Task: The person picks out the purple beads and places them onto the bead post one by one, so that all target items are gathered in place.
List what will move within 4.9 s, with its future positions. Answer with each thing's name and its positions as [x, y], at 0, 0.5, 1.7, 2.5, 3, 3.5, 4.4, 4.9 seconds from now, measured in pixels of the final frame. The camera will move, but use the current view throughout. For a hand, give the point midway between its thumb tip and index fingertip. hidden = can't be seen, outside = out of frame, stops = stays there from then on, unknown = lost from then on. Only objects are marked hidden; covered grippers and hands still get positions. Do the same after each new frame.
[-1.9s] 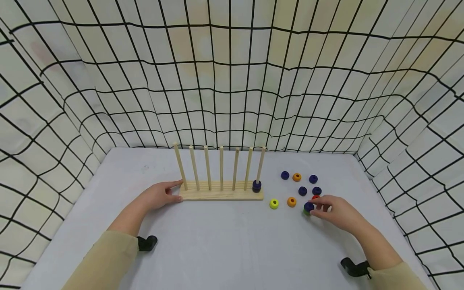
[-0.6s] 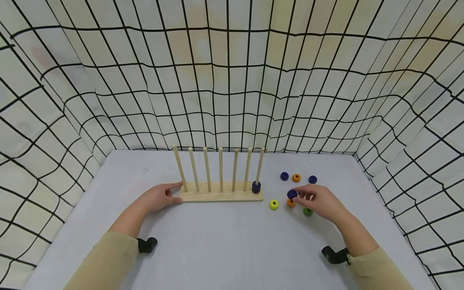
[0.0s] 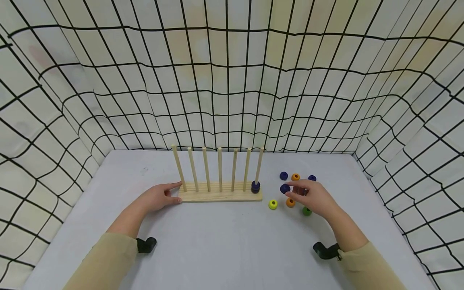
purple bead: [285, 188] [279, 184] [273, 168] [271, 153] [269, 147] [265, 146] [262, 148] [262, 149]
right hand: [276, 191] [271, 185] [264, 169] [263, 155] [260, 150] [257, 149] [254, 149] [254, 150]

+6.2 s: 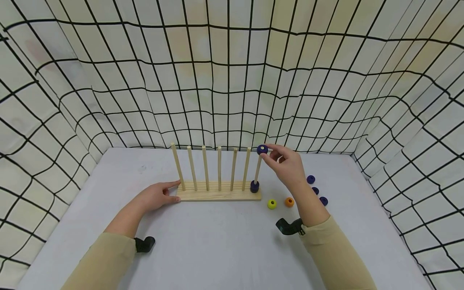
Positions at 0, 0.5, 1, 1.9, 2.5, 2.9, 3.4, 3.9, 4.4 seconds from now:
purple bead: [262, 150] [263, 150] [263, 150] [255, 182] stops
right hand: [254, 151] [254, 151] [254, 151] [257, 152] [261, 155] [267, 159] [276, 163] [287, 168] [299, 176]

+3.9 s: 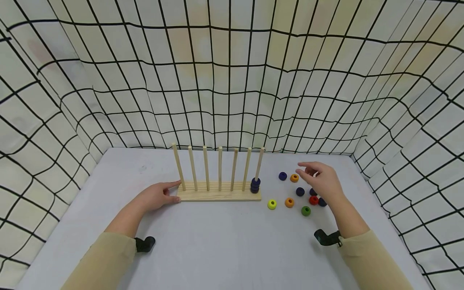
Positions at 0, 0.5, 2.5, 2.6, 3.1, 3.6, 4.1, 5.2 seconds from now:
purple bead: [323, 202] [323, 202] [323, 201] [323, 201] [323, 201] [324, 200] [325, 196] [318, 187]
right hand: [288, 168] [299, 177] [313, 203] [313, 203] [313, 202] [314, 200] [315, 197] [309, 188]

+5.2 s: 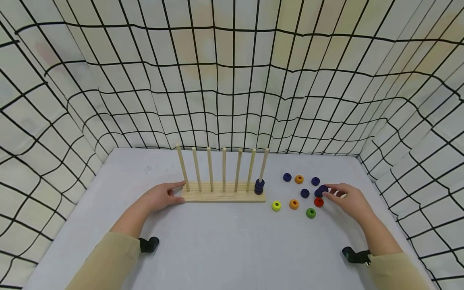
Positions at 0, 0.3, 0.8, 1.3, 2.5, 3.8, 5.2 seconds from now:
purple bead: [323, 189] [319, 188] [310, 183] [303, 180] [288, 172] [280, 161] [272, 147]
right hand: [314, 190] [309, 188] [301, 184] [293, 180] [278, 172] [271, 160] [264, 148]

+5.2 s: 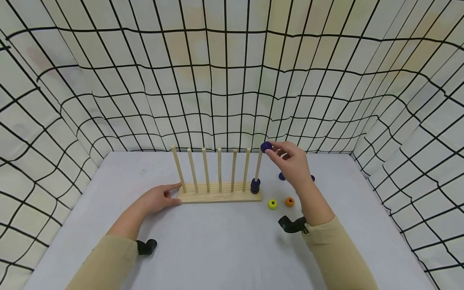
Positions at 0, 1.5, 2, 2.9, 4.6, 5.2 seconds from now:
purple bead: [266, 147] [261, 150] [262, 150] [260, 153] [256, 178] [256, 178]
right hand: [258, 147] [252, 149] [252, 150] [252, 150] [270, 162] [282, 171]

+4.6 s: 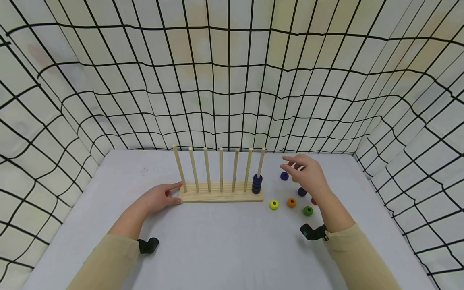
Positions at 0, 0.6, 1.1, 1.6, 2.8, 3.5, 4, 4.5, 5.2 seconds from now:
purple bead: [302, 192] [302, 192] [302, 192] [302, 192] [301, 192] [302, 190] [301, 187] [299, 184] [295, 178]
right hand: [272, 162] [284, 171] [291, 182] [293, 188] [293, 193] [292, 192] [292, 188] [291, 185] [286, 180]

